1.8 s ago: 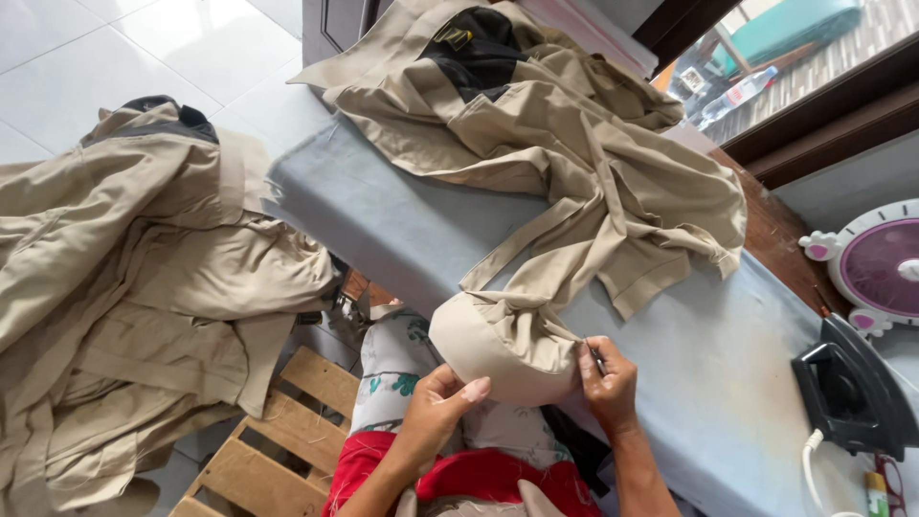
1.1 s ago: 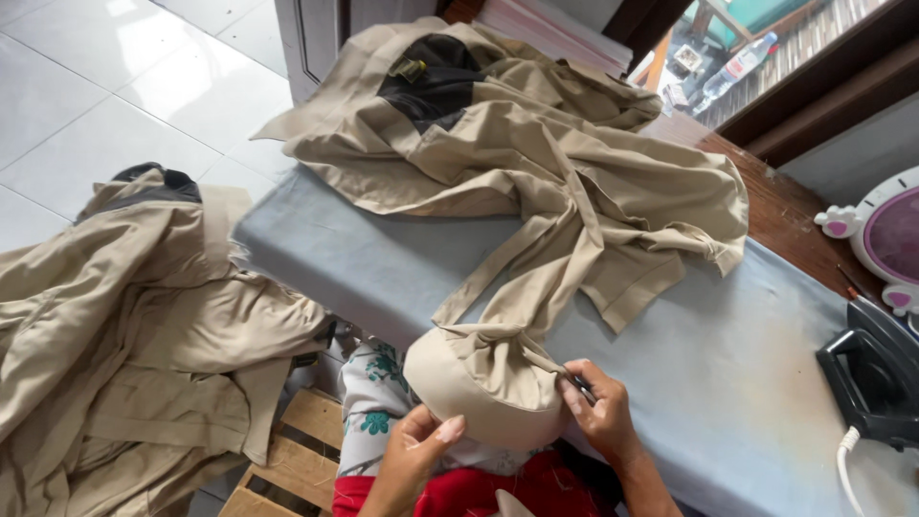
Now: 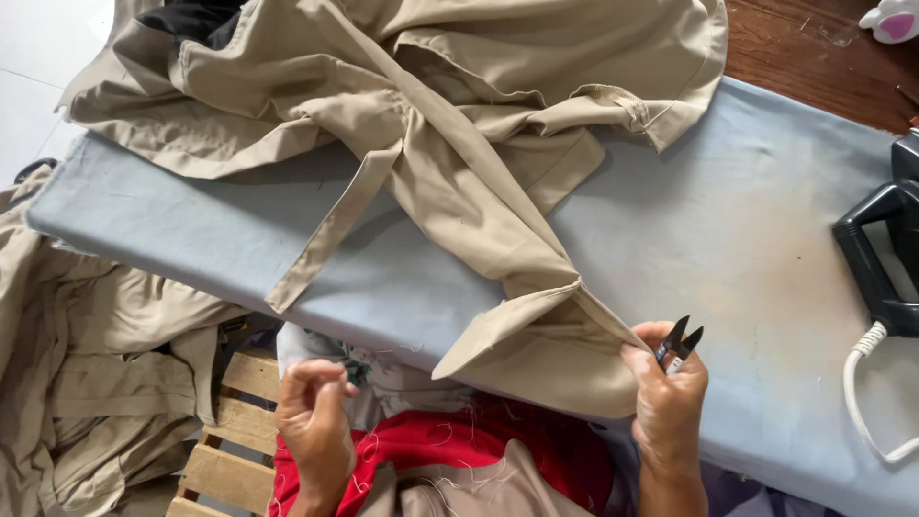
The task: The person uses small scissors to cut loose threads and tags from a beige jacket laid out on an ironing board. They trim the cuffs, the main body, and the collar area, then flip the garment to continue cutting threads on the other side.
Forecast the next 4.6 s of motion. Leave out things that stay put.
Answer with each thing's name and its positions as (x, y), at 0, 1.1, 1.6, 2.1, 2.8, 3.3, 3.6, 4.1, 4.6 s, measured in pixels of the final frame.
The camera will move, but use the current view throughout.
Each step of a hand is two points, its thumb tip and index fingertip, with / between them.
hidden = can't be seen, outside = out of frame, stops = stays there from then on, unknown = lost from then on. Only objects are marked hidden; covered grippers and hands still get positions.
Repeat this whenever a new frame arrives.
beige jacket with black lining: (416, 101) (416, 119) (392, 98) (376, 79) (366, 91) (361, 117) (373, 109) (375, 99) (365, 105)
small black thread snips: (675, 349) (645, 350) (613, 360) (621, 366) (845, 219) (447, 283) (456, 252) (462, 268) (454, 249)
left hand: (340, 379)/(338, 378) (535, 423)/(553, 413) (478, 355)/(480, 335) (462, 289)/(453, 291) (424, 356)/(417, 358) (449, 390)/(443, 401) (403, 287)/(403, 275) (403, 268)/(409, 298) (392, 266)/(401, 293)
right hand: (628, 347)/(633, 339) (614, 351)/(596, 335) (566, 381)/(562, 349) (582, 384)/(564, 352) (811, 232)/(864, 209) (422, 295)/(437, 302) (426, 282)/(439, 290) (437, 263)/(437, 273) (436, 267)/(434, 272)

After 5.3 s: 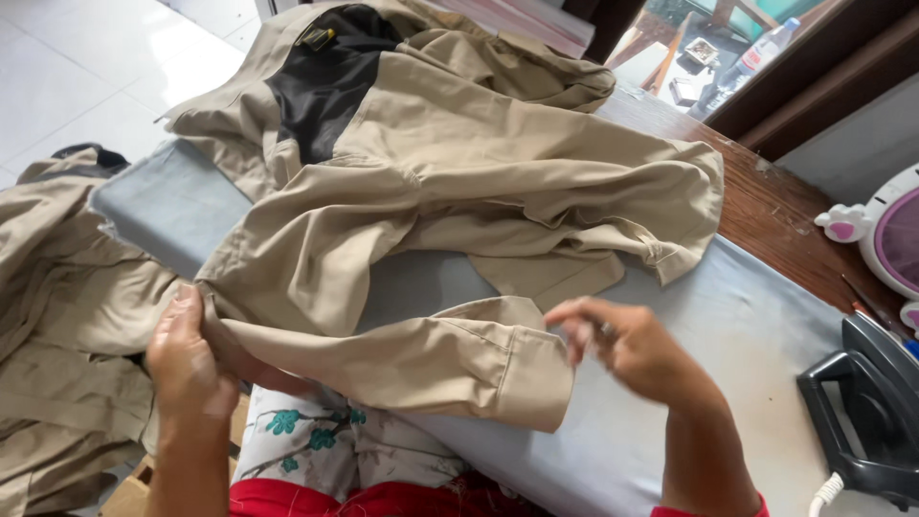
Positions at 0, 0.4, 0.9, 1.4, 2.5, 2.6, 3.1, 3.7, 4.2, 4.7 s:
beige jacket with black lining: (452, 180) (457, 166) (469, 157) (475, 179) (468, 246) (469, 241) (471, 226) (474, 221) (469, 209) (471, 213)
small black thread snips: (600, 330) (625, 268) (851, 352) (770, 324) (855, 483) (780, 412) (521, 236) (494, 210) (452, 246) (430, 251)
left hand: (195, 288)/(198, 278) (206, 270)/(219, 285) (81, 26)/(88, 40) (211, 206)/(219, 174) (371, 335)/(364, 310) (384, 281)/(378, 278) (309, 225)/(295, 236) (363, 274)/(377, 261) (413, 305)/(368, 282) (359, 285)/(353, 291)
right hand: (578, 330)/(546, 325) (602, 271)/(615, 298) (798, 353)/(799, 355) (737, 327)/(728, 321) (793, 463)/(788, 461) (733, 391)/(720, 394) (519, 249)/(523, 243) (469, 214)/(454, 227) (432, 245)/(418, 265) (420, 255)/(404, 273)

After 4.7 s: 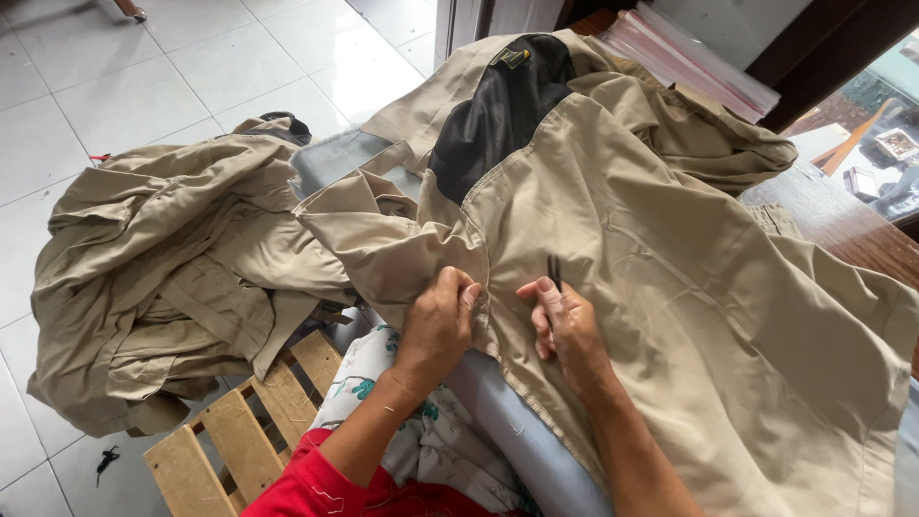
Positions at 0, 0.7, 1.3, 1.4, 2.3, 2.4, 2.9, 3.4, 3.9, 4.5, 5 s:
small black thread snips: (554, 277) (492, 292) (492, 310) (487, 305) (500, 326) (475, 323) (513, 321) (511, 324) (517, 370) (650, 279) (576, 298)
left hand: (478, 289)/(470, 292) (475, 284)/(472, 287) (467, 280)/(466, 283) (464, 280)/(464, 280) (452, 264)/(457, 271) (448, 259)/(453, 267) (444, 262)/(449, 269) (446, 263)/(450, 270) (453, 327)/(451, 343) (528, 247)/(532, 215) (499, 242)/(499, 214)
right hand: (544, 278)/(521, 291) (513, 309)/(495, 286) (511, 328)/(496, 301) (499, 322)/(490, 297) (483, 339)/(488, 315) (483, 342)/(481, 318) (502, 335)/(517, 319) (497, 333)/(512, 326) (499, 387)/(504, 387) (620, 272)/(610, 274) (563, 309)/(560, 315)

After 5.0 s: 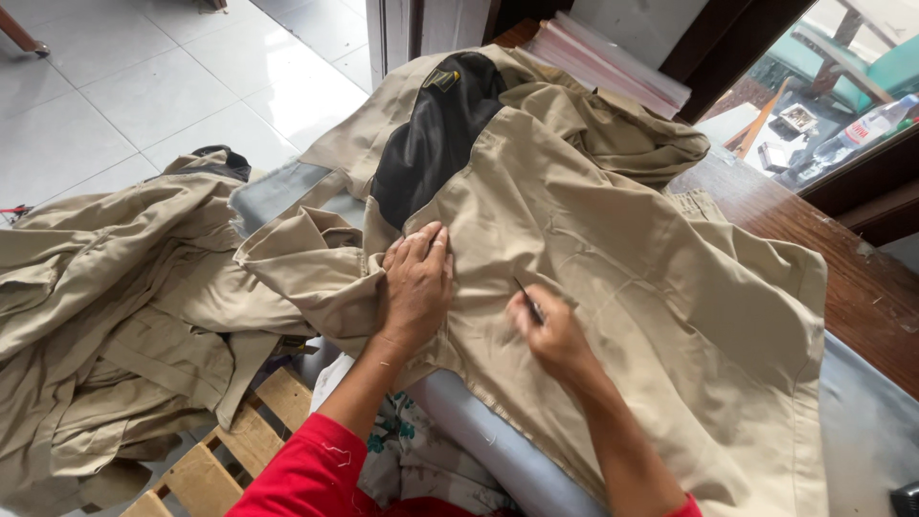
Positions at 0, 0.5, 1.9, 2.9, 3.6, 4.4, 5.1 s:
beige jacket with black lining: (553, 251) (552, 272) (543, 257) stops
small black thread snips: (528, 302) (829, 410) hidden (506, 251) (527, 254) (445, 246) (480, 244)
left hand: (450, 256)/(446, 229) (440, 223)/(431, 194) (426, 251)/(389, 194) (456, 293)/(404, 201) (442, 232)/(432, 238) (420, 212)/(421, 226) (445, 246)/(421, 238)
right hand: (518, 314)/(516, 320) (788, 406)/(768, 397) (851, 475)/(871, 425) (492, 251)/(489, 261) (501, 250)/(496, 253) (456, 262)/(453, 236) (482, 254)/(478, 235)

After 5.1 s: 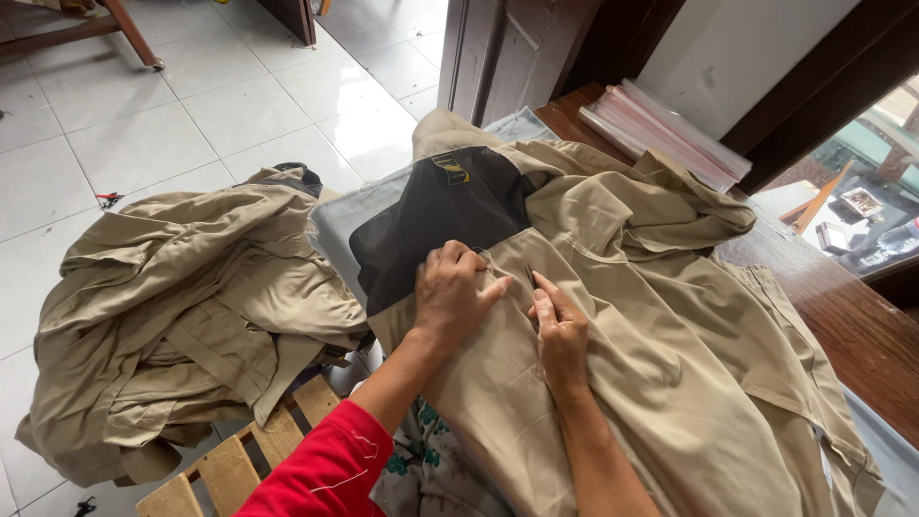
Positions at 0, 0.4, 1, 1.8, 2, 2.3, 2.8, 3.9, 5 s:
beige jacket with black lining: (610, 304) (610, 304) (610, 304) (610, 304) (610, 304) (610, 304) (610, 304) (598, 339) (563, 317)
small black thread snips: (536, 283) (531, 284) (504, 277) (501, 271) (501, 269) (500, 268) (643, 254) (903, 492) outside
left hand: (503, 280)/(481, 270) (489, 267)/(485, 269) (482, 252)/(481, 256) (486, 256)/(485, 260) (484, 255)/(484, 259) (483, 254)/(483, 260) (332, 369)/(327, 382) (494, 238)/(483, 234) (375, 239)/(377, 231)
right hand: (537, 292)/(534, 274) (534, 292)/(533, 275) (516, 291)/(512, 267) (510, 284)/(505, 266) (510, 283)/(505, 264) (511, 282)/(504, 265) (641, 270)/(652, 245) (867, 487)/(870, 486) outside

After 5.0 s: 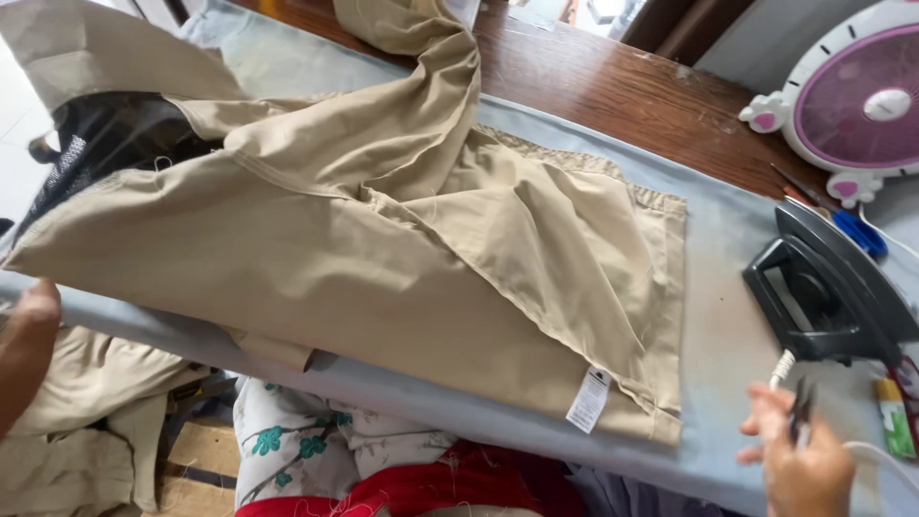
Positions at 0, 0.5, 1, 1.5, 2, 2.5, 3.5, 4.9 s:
beige jacket with black lining: (366, 223) (364, 208) (377, 238) stops
small black thread snips: (800, 408) (661, 329) (638, 340) (593, 340) (595, 360) (585, 350) (615, 355) (701, 299)
left hand: (49, 274)/(62, 258) (417, 278)/(429, 231) (570, 357)/(560, 297) (540, 355)/(544, 346) (538, 348)/(537, 344) (539, 331)/(528, 331) (539, 331)/(529, 333) (538, 339)/(531, 340)
right hand: (759, 394)/(747, 387) (646, 317)/(635, 312) (635, 346)/(635, 331) (571, 341)/(561, 324) (577, 358)/(573, 366) (577, 359)/(573, 338) (601, 365)/(594, 338) (665, 301)/(665, 294)

